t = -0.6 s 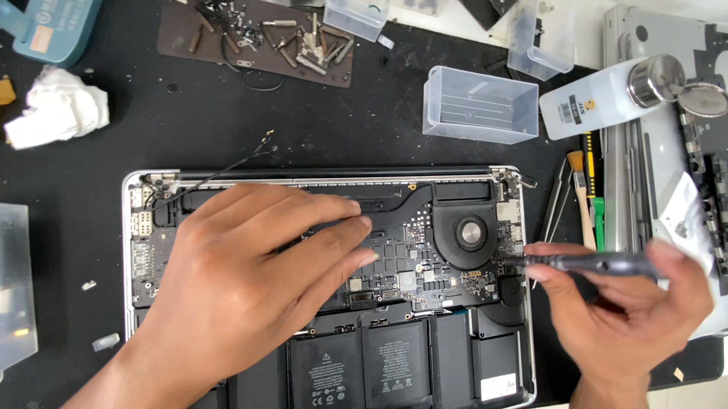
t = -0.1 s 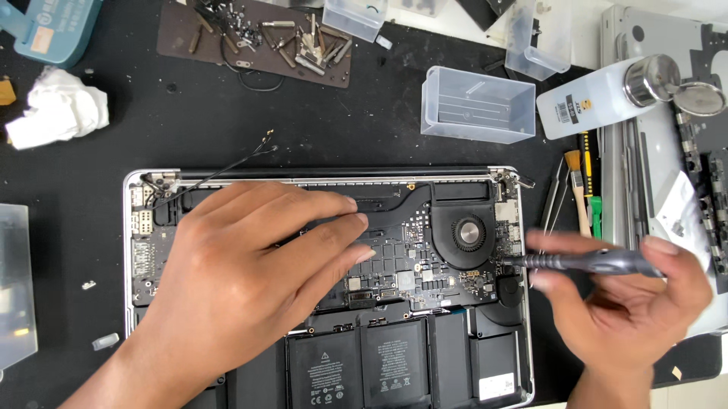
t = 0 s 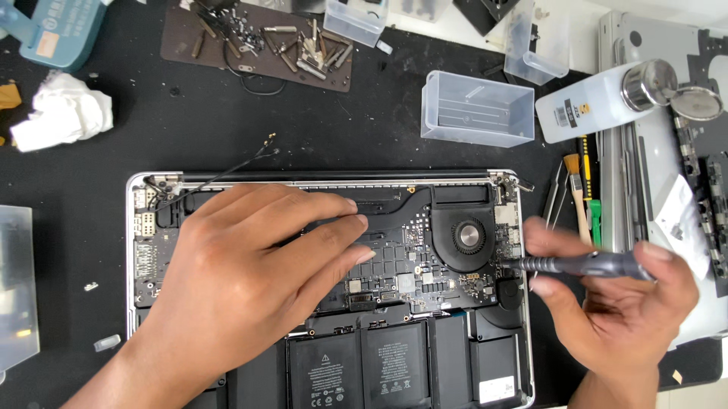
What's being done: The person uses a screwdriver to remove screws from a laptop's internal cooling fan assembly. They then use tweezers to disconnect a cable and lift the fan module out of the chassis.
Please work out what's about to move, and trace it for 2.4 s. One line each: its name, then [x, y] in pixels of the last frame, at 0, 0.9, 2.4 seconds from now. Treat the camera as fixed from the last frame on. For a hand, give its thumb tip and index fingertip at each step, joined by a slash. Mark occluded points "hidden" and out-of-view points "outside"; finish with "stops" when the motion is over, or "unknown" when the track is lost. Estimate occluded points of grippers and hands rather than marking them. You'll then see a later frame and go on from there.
gray precision screwdriver: [587, 266] [587, 272] [630, 230]
left hand: [363, 244]/[360, 229] [369, 244]/[364, 230] [306, 197]/[293, 181]
right hand: [541, 291]/[639, 253] [553, 276]/[640, 265] [623, 210]/[688, 170]

